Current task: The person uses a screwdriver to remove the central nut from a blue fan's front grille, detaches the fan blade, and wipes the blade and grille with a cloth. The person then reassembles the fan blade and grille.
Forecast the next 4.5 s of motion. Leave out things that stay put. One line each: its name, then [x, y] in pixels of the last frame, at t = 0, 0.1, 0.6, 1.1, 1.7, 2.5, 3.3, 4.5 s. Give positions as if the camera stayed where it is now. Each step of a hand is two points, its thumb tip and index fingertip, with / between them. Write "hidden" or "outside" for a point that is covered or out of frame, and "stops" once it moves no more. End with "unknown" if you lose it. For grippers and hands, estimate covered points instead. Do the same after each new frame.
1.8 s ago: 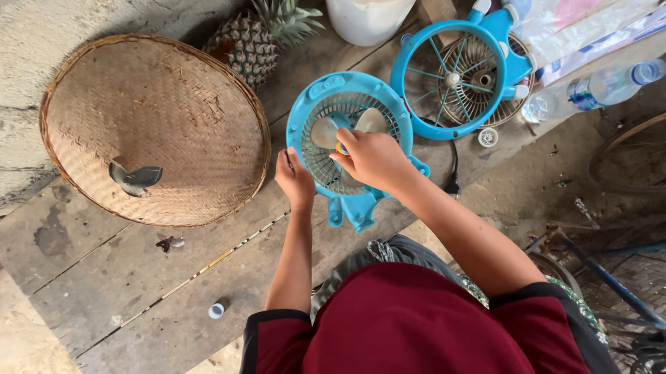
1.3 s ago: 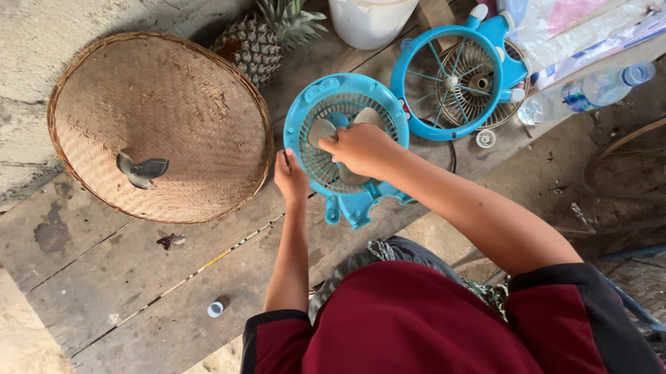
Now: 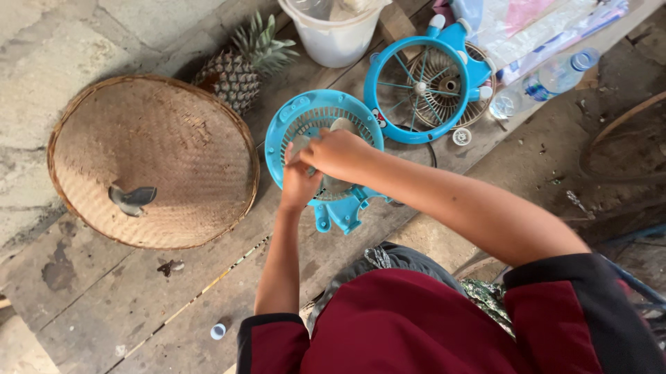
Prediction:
right hand: [321, 165]/[313, 156] [318, 168]/[325, 155] [328, 174]/[325, 171] [325, 171]/[323, 169] [326, 171]/[323, 169] [324, 174]/[321, 172] [324, 177]/[314, 148] [328, 160]/[320, 143]

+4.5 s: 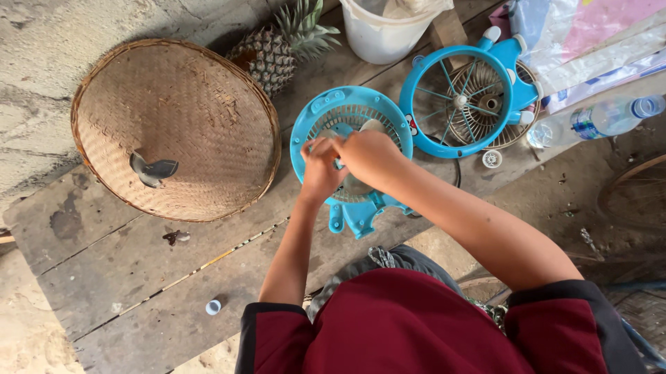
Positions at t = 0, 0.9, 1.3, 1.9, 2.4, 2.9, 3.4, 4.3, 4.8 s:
orange screwdriver with blue cap: hidden hidden [341, 152] [343, 147] [346, 153] [353, 153] [357, 148] [351, 149] [348, 146]
left hand: [352, 164]/[347, 145] [353, 168]/[350, 146] [349, 170]/[351, 150] [348, 160]/[344, 136] [352, 171]/[350, 144] [352, 167]/[355, 149] [353, 163]/[352, 141] [342, 165]/[337, 169] [342, 162]/[338, 169]

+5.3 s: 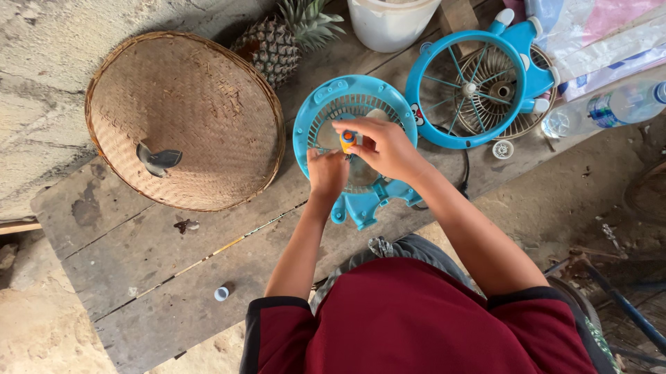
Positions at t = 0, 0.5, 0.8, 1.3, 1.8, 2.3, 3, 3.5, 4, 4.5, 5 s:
right hand: [349, 153]/[338, 127] [350, 151]/[337, 126] [339, 158]/[344, 138] [339, 158]/[346, 138] [346, 158]/[343, 137] [353, 151]/[347, 125] [354, 153]/[345, 131] [350, 158]/[333, 137] [353, 150]/[341, 127] [356, 149]/[346, 131] [359, 144]/[355, 123]

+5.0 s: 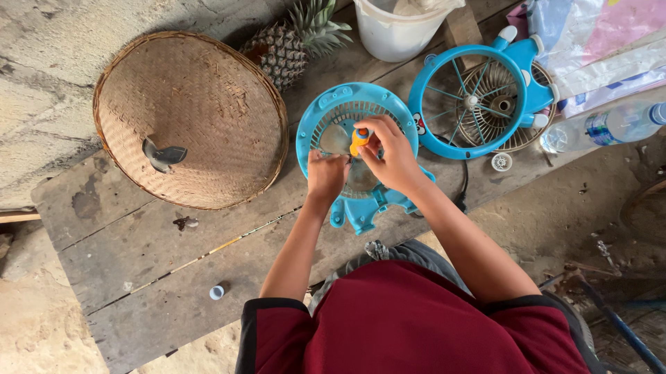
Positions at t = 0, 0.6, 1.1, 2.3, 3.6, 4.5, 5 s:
orange screwdriver with blue cap: [358, 142] [355, 143] [358, 144] [427, 123] [530, 159] [394, 129] [387, 129]
left hand: [348, 166]/[345, 163] [346, 167]/[344, 167] [348, 167]/[343, 166] [368, 166]/[366, 162] [464, 163]/[456, 157] [355, 147]/[352, 135] [359, 143]/[358, 130]
right hand: [360, 147]/[357, 127] [360, 148]/[354, 126] [363, 148]/[357, 122] [449, 116]/[469, 88] [554, 151]/[569, 142] [386, 135]/[396, 118] [379, 139]/[387, 120]

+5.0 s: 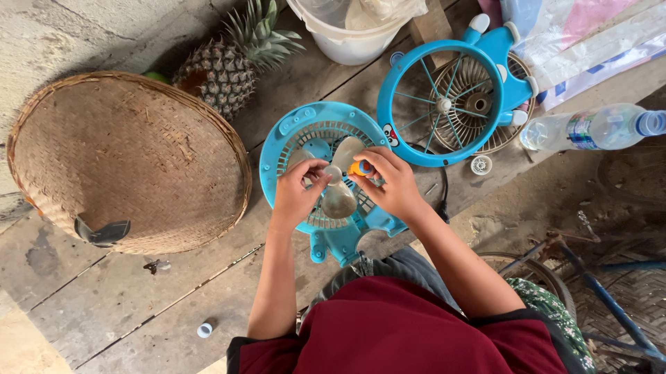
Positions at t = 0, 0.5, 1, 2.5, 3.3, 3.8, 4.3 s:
left hand: [330, 177]/[326, 163] [331, 179]/[327, 163] [348, 189]/[342, 150] [356, 176]/[349, 165] [363, 171]/[356, 157] [354, 180]/[353, 165] [355, 185]/[352, 168]
right hand: [350, 179]/[356, 158] [349, 180]/[353, 161] [341, 178]/[349, 161] [343, 184]/[348, 171] [352, 182]/[353, 169] [342, 187]/[357, 167] [354, 191]/[342, 179]

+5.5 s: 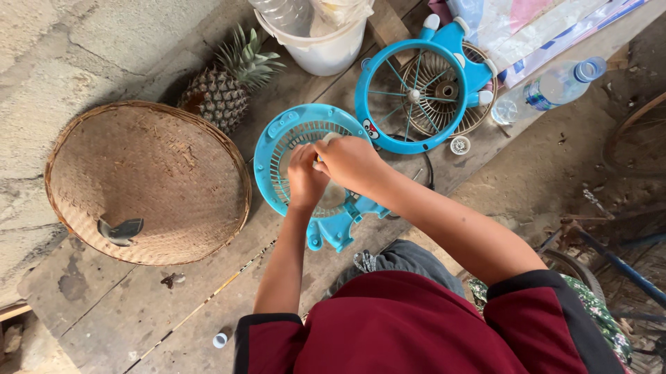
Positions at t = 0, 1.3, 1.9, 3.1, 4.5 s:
left hand: [326, 156]/[321, 150] [339, 168]/[335, 150] [336, 162]/[330, 147] [338, 170]/[338, 152] [338, 165]/[335, 147]
right hand: [319, 168]/[324, 153] [335, 162]/[326, 152] [326, 167]/[333, 153] [333, 168]/[321, 163] [340, 163]/[327, 155]

